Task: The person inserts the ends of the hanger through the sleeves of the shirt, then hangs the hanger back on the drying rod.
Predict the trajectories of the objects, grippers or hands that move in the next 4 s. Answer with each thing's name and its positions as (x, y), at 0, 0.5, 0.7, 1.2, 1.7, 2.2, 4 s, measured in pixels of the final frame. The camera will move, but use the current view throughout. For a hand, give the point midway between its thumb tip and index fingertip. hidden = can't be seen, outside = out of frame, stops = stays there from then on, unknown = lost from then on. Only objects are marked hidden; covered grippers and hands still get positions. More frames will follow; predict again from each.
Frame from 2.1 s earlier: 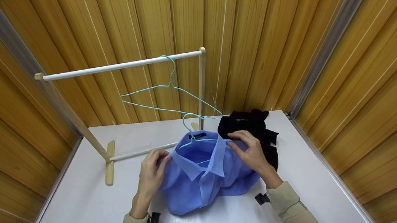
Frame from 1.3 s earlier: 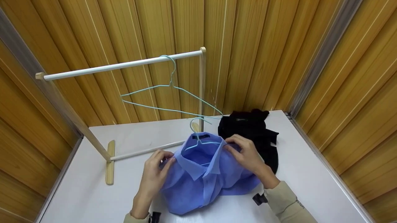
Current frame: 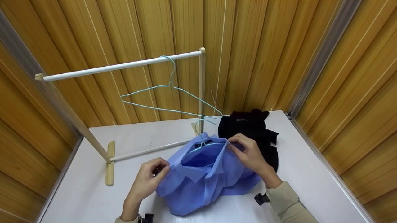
blue collared shirt: (205, 178) (204, 177) (203, 176) (199, 173) (194, 172) (189, 170) (174, 166)
light teal wire hanger: (203, 144) (197, 140) (194, 140) (187, 137) (179, 137) (171, 136) (142, 134)
left hand: (173, 171) (170, 169) (168, 169) (161, 168) (156, 170) (150, 170) (124, 171)
right hand: (231, 147) (234, 143) (236, 142) (240, 142) (238, 148) (236, 155) (242, 147)

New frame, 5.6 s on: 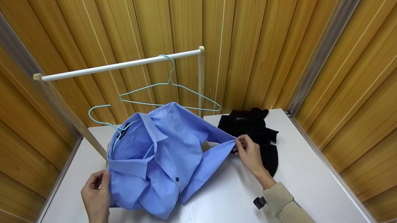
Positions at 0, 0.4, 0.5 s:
right hand: (239, 143) (245, 136) unknown

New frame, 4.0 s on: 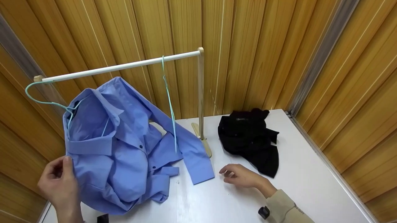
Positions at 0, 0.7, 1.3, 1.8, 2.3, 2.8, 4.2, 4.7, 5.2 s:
left hand: (73, 158) (73, 153) (74, 151) (71, 151) (65, 154) (63, 157) (103, 159) (117, 162) (130, 164)
right hand: (226, 178) (226, 178) (228, 177) (229, 176) (234, 169) (242, 153) (249, 146) (250, 149) (250, 151)

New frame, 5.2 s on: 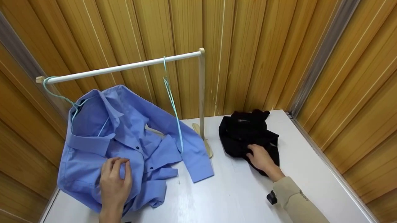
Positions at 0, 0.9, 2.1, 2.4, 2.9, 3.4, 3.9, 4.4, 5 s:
black shirt: (249, 140) (244, 143) (241, 144) (238, 147) (235, 152) (232, 158) (229, 160) (226, 162) (220, 164)
left hand: (131, 164) (148, 169) (167, 173) (171, 174) (173, 175) (177, 176) (181, 177) (184, 179) (193, 177)
right hand: (251, 152) (252, 158) (246, 151) (246, 156) (250, 161) (248, 166) (244, 169) (239, 171) (233, 173)

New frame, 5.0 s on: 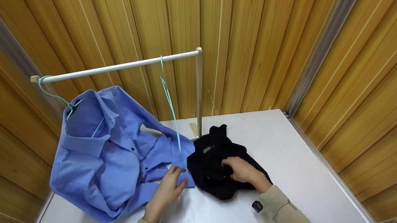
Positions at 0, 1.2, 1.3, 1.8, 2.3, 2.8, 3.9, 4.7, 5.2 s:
black shirt: (218, 164) (208, 168) (209, 168) (209, 169) (209, 169) (211, 170) stops
left hand: (190, 177) (182, 168) stops
right hand: (231, 173) (218, 177) (218, 177) (218, 177) (219, 175) (225, 158) (230, 146) (228, 150) (232, 148)

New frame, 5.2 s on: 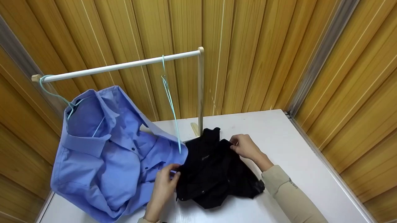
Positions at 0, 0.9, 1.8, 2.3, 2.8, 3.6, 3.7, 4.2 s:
black shirt: (215, 171) (215, 170) (212, 170) (211, 165) stops
left hand: (183, 171) (182, 185) (178, 170) (174, 161) (168, 152) stops
right hand: (234, 148) (234, 145) (238, 153) (238, 147) (239, 142) (239, 150) stops

